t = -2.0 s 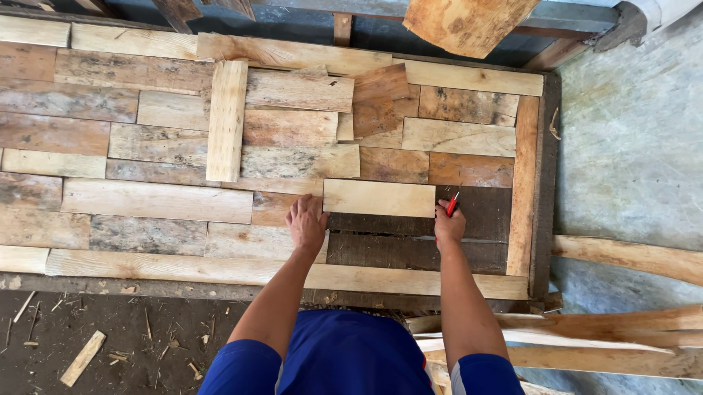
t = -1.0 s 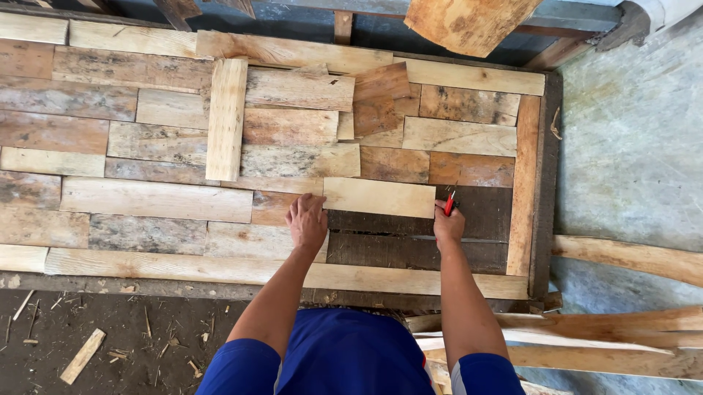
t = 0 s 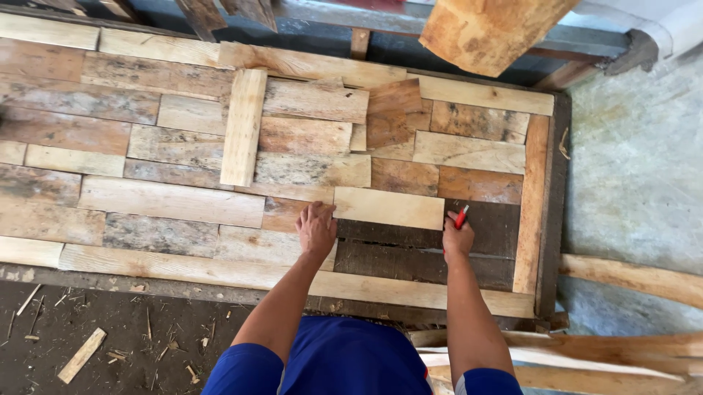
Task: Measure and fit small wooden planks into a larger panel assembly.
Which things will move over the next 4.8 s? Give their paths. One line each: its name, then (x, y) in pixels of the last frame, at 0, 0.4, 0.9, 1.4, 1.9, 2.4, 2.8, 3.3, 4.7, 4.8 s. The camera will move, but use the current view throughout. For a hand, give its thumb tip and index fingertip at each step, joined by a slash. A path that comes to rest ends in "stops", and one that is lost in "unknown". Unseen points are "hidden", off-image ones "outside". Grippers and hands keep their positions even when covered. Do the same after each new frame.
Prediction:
red utility knife: (461, 217) (420, 184) (366, 150) (387, 162) (375, 210) (372, 224) (388, 243) (433, 248) (512, 241) (512, 241)
short orange-brown wooden plank: (304, 137) (304, 137) (304, 137) (336, 148) (332, 162) (353, 207) (370, 220) (408, 224) (466, 220) (466, 219)
left hand: (335, 221)/(333, 207) (320, 193)/(317, 183) (302, 172)/(297, 161) (302, 166)/(296, 163) (316, 173)/(319, 173) (319, 199)/(325, 198) (326, 220)/(322, 224) (367, 225)/(366, 219) (434, 218)/(429, 203) (434, 218)/(428, 203)
right hand: (449, 218)/(449, 212) (408, 185)/(408, 181) (354, 149)/(356, 148) (377, 158)/(376, 162) (369, 202)/(364, 203) (359, 214)/(360, 216) (381, 230)/(379, 232) (425, 238)/(424, 240) (503, 235)/(512, 234) (503, 236)/(513, 234)

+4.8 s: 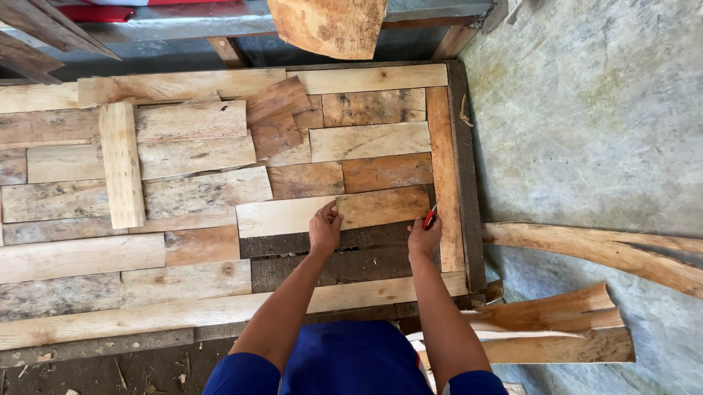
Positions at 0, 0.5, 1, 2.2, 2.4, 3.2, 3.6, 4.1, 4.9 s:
red utility knife: (429, 218) (432, 219) (432, 219) (440, 211) (438, 207) (444, 205) (444, 204) (443, 205) (453, 208)
right hand: (419, 216)/(431, 211) (421, 217)/(435, 212) (421, 217)/(433, 211) (431, 210)/(444, 203) (430, 209)/(442, 201) (433, 203)/(443, 206) (432, 203)/(441, 205) (431, 203)/(441, 205) (443, 204)/(445, 206)

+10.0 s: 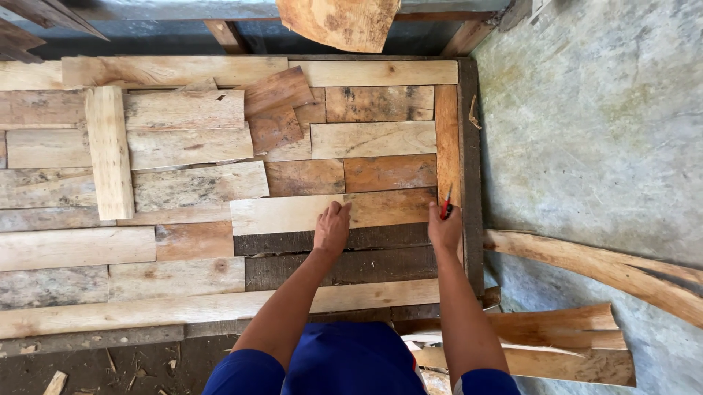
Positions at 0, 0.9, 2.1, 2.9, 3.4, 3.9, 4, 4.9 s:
red utility knife: (445, 208) (360, 212) (357, 217) (357, 222) (357, 225) (357, 230) (357, 232) (359, 243)
right hand: (433, 202)/(442, 211) (362, 229)/(368, 203) (357, 230)/(364, 204) (357, 235)/(365, 208) (356, 240)/(365, 210) (355, 243)/(365, 214) (355, 245)/(365, 215) (357, 258)/(368, 231)

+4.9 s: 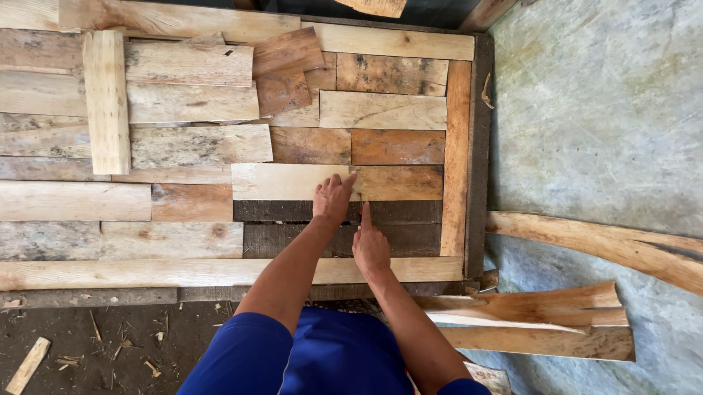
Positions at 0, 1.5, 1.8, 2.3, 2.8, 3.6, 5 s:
red utility knife: (361, 215) (363, 189) (362, 190) (361, 191) (361, 194) (361, 209) (362, 191)
right hand: (358, 230)/(372, 204) (362, 201)/(371, 174) (361, 201)/(370, 174) (361, 201)/(369, 175) (362, 204)/(370, 174) (357, 226)/(369, 198) (361, 203)/(369, 176)

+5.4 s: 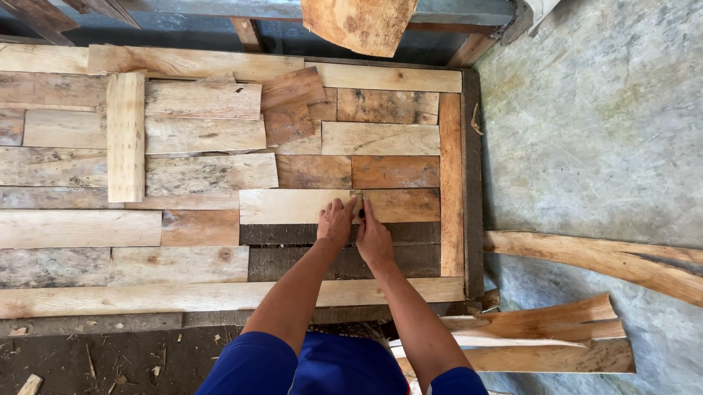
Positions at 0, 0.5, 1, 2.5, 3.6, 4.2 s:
red utility knife: (362, 211) (363, 211) (363, 211) (363, 231) (364, 211) (362, 211)
right hand: (362, 223)/(370, 196) (361, 223)/(371, 196) (362, 222)/(370, 196) (361, 248)/(369, 218) (364, 222)/(370, 196) (363, 220)/(370, 196)

